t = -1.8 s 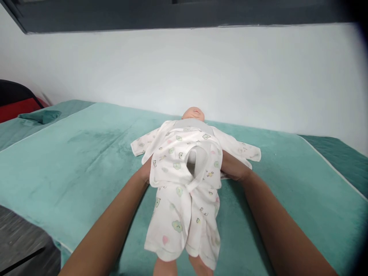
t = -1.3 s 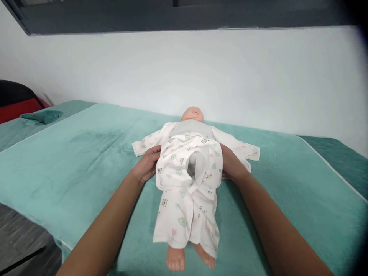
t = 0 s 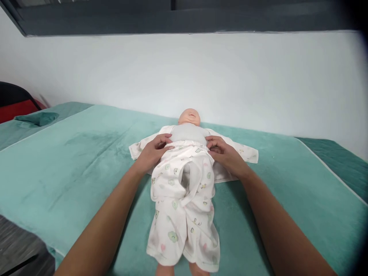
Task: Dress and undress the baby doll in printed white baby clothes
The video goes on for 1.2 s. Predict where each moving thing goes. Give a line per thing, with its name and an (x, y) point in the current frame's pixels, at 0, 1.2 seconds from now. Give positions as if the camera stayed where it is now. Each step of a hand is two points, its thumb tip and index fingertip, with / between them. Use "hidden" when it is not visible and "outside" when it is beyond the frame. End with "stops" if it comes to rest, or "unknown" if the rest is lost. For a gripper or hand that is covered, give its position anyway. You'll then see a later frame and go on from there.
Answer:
printed white baby pants: (184, 198) (187, 186)
left hand: (175, 147)/(173, 146) (173, 124)/(170, 129)
right hand: (208, 151)/(208, 150) (205, 127)/(205, 131)

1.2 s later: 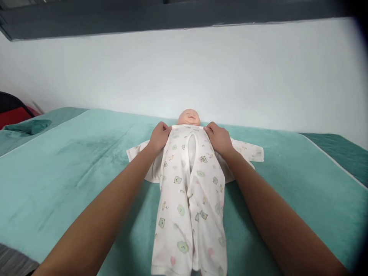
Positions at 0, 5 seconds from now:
printed white baby pants: (191, 192) (194, 202)
left hand: (173, 127)/(169, 132) outside
right hand: (206, 128)/(206, 132) (222, 190)/(218, 193)

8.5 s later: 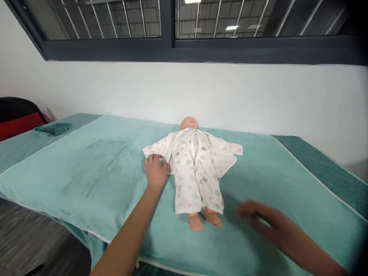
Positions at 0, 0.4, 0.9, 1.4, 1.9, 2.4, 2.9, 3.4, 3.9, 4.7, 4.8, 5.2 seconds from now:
printed white baby pants: (196, 170) (196, 170) (194, 170) (196, 173) (197, 175) (198, 177) (198, 182) (200, 180) (198, 184) (193, 181) (190, 178) (194, 180)
left hand: (165, 162)/(164, 158) (179, 173)/(181, 171) (178, 174)/(179, 175) (177, 174)/(176, 179) (177, 202)/(180, 192) (181, 219)/(184, 217) (172, 233)/(178, 236) (203, 219)/(210, 211) (205, 241)/(212, 248) (178, 174)/(183, 167) (177, 173)/(182, 166) (179, 178)/(184, 170)
right hand: (233, 200)/(228, 198) (211, 174)/(206, 171) (209, 177)/(205, 177) (212, 177)/(214, 181) (227, 185)/(223, 186) (199, 225)/(193, 219) (224, 242)/(218, 235) (226, 226)/(223, 226) (232, 248)/(229, 253) (210, 180)/(206, 178) (208, 179)/(204, 176) (209, 179)/(206, 180)

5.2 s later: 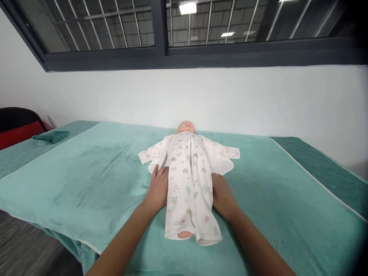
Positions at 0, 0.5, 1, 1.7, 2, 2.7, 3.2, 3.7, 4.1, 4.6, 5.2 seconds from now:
printed white baby shirt: (216, 155) (216, 156) (214, 157) (205, 153) (201, 164) (192, 160) (186, 165) (188, 164) stops
left hand: (174, 185)/(179, 176) (171, 183)/(172, 185) (164, 177)/(168, 179) (153, 173)/(155, 170) (151, 173)/(152, 169) (158, 150)/(158, 152) (177, 133)/(179, 135) (186, 127)/(186, 132) (186, 128)/(186, 132) (186, 129)/(187, 130) (190, 131)/(190, 132)
right hand: (205, 185)/(202, 186) (203, 188)/(202, 186) (221, 173)/(217, 170) (205, 166)/(206, 169) (196, 142)/(194, 147) (193, 136)/(194, 139) (187, 138)/(193, 141) (193, 131)/(193, 137) (189, 129)/(187, 131) (188, 132)/(184, 129) (190, 132)/(192, 131)

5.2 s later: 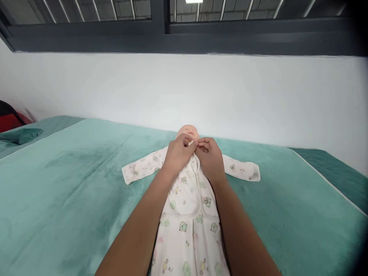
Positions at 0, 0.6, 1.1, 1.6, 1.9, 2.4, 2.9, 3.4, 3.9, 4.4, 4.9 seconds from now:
left hand: (196, 143)/(194, 143) (188, 147)/(190, 140) (186, 145)/(191, 143) (185, 146)/(190, 146) (183, 148)/(189, 146) (182, 148)/(188, 147) (186, 146)/(188, 149) (183, 146)/(186, 147) (189, 146)/(189, 148) (187, 146)/(187, 149) (185, 146)/(188, 147)
right hand: (196, 145)/(199, 143) (190, 149)/(192, 141) (198, 148)/(193, 145) (201, 150)/(191, 148) (201, 153)/(190, 150) (200, 155)/(187, 148) (198, 150)/(188, 146) (196, 148)/(191, 147) (190, 151)/(191, 147) stops

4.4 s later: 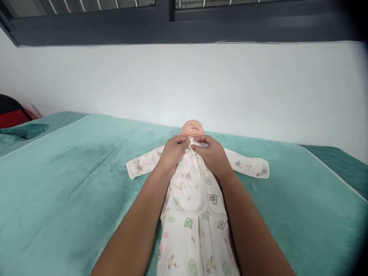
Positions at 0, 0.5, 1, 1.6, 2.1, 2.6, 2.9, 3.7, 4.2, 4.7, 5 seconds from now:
left hand: (192, 141)/(192, 143) (191, 141)/(193, 142) (192, 141)/(192, 141) (192, 139)/(192, 141) (197, 138)/(196, 145) (195, 141)/(194, 143) (192, 141)/(194, 138) (190, 140)/(194, 143) (190, 140)/(193, 140) (185, 144)/(188, 143) (191, 148)/(192, 153)
right hand: (194, 145)/(195, 141) (195, 144)/(195, 140) (197, 143)/(193, 142) (197, 142)/(194, 137) (196, 145)/(192, 140) (195, 145)/(197, 140) (199, 144)/(198, 141) (206, 145)/(196, 144) (205, 147)/(192, 143) (197, 146)/(200, 151) (196, 160)/(207, 163)

